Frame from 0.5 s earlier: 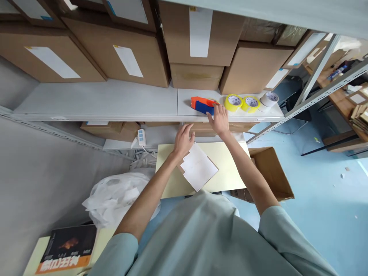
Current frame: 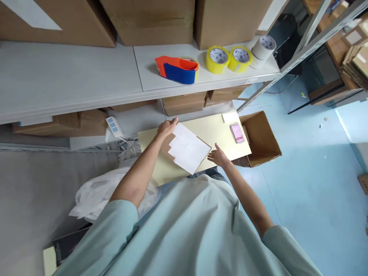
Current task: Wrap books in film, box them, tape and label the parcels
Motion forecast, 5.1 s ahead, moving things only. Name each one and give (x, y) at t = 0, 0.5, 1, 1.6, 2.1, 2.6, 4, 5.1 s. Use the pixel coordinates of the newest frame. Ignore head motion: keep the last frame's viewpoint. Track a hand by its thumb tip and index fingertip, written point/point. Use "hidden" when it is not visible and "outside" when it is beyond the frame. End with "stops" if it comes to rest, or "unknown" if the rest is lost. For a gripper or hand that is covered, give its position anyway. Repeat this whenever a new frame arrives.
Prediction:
taped cardboard parcel with white labels: (186, 147) (188, 146) (195, 149) (196, 150) (199, 139) (198, 137) (200, 141) (200, 141)
right hand: (216, 142)/(208, 148) (222, 141)/(211, 144) (220, 136)/(217, 139) (216, 140)/(219, 149) (220, 145)/(221, 148) (221, 146)/(220, 145) (236, 116)/(232, 117) (234, 117)/(234, 118)

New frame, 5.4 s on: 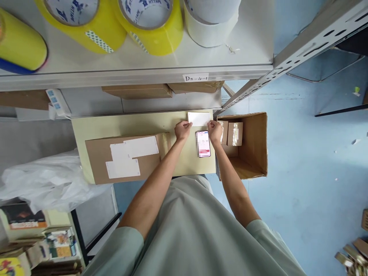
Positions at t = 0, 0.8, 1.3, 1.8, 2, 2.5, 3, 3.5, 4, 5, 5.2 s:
white shipping label: (199, 119) (198, 119) (194, 119) (177, 118) (177, 118) (179, 119) (156, 126) (152, 178) (103, 221) outside outside
left hand: (191, 123)/(190, 124) (191, 127)/(191, 126) (189, 111)/(188, 118) (168, 111)/(169, 115) (168, 112)/(168, 115) (170, 113)/(170, 117) (141, 119)/(142, 126) (121, 185)/(131, 178) (61, 244)/(77, 229) outside outside
right hand: (209, 122)/(208, 122) (208, 120)/(208, 123) (194, 121)/(194, 122) (190, 112)/(189, 123) (189, 112)/(189, 122) (189, 112)/(188, 121) (181, 110)/(183, 123) (179, 170)/(183, 167) (156, 189)/(155, 191) outside outside

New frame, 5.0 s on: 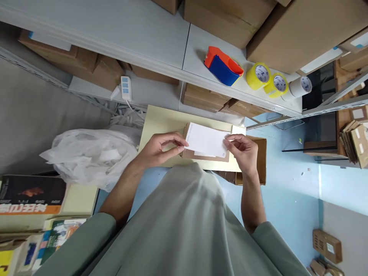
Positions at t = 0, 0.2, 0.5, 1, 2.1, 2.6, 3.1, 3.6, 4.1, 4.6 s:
white shipping label: (207, 140) (201, 141) (194, 142) (187, 141) (167, 142) (170, 140) (195, 136) (202, 137) (230, 145) (220, 150)
white label backing paper: hidden hidden hidden hidden hidden (162, 140) (81, 101) hidden hidden hidden
left hand: (187, 148)/(187, 148) (180, 149)/(180, 150) (172, 152)/(173, 152) (165, 152)/(167, 152) (166, 148)/(167, 121) (154, 143)/(150, 117) (115, 119)/(111, 103) (160, 126)/(154, 114) (227, 150)/(218, 147) (215, 149)/(206, 149)
right hand: (224, 141)/(226, 140) (218, 141)/(221, 139) (212, 141)/(215, 140) (206, 139)/(210, 138) (166, 148)/(168, 150) (182, 145)/(180, 148) (198, 139)/(201, 143) (212, 143)/(212, 146) (226, 155)/(223, 156) (233, 152)/(230, 153)

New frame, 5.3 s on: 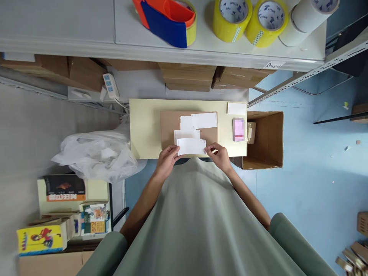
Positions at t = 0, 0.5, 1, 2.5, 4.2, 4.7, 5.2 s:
taped cardboard parcel with white labels: (189, 131) (189, 131) (189, 131) (189, 131) (189, 131) (196, 145) (195, 142)
white shipping label: (191, 146) (189, 136) (189, 133) (185, 132) (190, 134) hidden hidden
left hand: (180, 146)/(177, 148) (178, 134)/(177, 135) (177, 130)/(177, 132) (185, 139)/(182, 124) (172, 150)/(169, 141) (168, 141)/(170, 141) (184, 144)/(178, 143)
right hand: (205, 148)/(207, 151) (201, 134)/(205, 140) (202, 131)/(201, 134) (182, 140)/(183, 124) (208, 149)/(210, 145) (219, 148)/(220, 150) unknown

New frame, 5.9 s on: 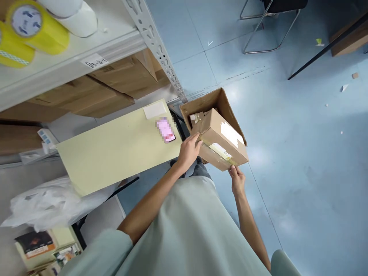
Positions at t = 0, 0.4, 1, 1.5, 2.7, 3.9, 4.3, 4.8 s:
taped cardboard parcel with white labels: (220, 140) (214, 136) (198, 129) (198, 129) hidden hidden hidden hidden
small stack of books with green illustrated cover: (68, 255) (68, 255) (68, 255) (68, 255) (68, 255) (76, 259) outside outside
left hand: (200, 140)/(200, 133) (204, 126)/(204, 118) (174, 148)/(176, 141) (138, 193)/(140, 180) outside (78, 267)/(85, 266) outside outside
right hand: (233, 165)/(229, 163) (224, 152)/(220, 155) (200, 144)/(200, 145) (174, 162)/(179, 160) outside (67, 255)/(62, 253) outside/(21, 267) outside

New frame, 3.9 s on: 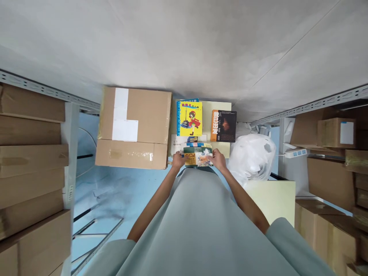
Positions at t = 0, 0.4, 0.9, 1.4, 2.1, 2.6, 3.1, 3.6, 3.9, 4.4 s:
small stack of books with green illustrated cover: (197, 156) (217, 144) (190, 116) stops
black and orange book: (224, 126) (224, 126) (224, 126) (222, 126) (242, 194) (276, 255) (315, 275) outside outside outside
left hand: (190, 156)/(184, 151) (202, 136)/(202, 129) (192, 110)/(195, 100) (190, 145)/(193, 139) (227, 198)/(227, 187) (266, 262)/(259, 241) outside/(294, 271) outside outside outside/(314, 270)
right hand: (207, 156)/(211, 155) (224, 152)/(226, 148) (198, 137)/(199, 139) (228, 131)/(229, 132) (249, 220)/(250, 216) outside/(272, 275) outside/(302, 268) outside outside outside

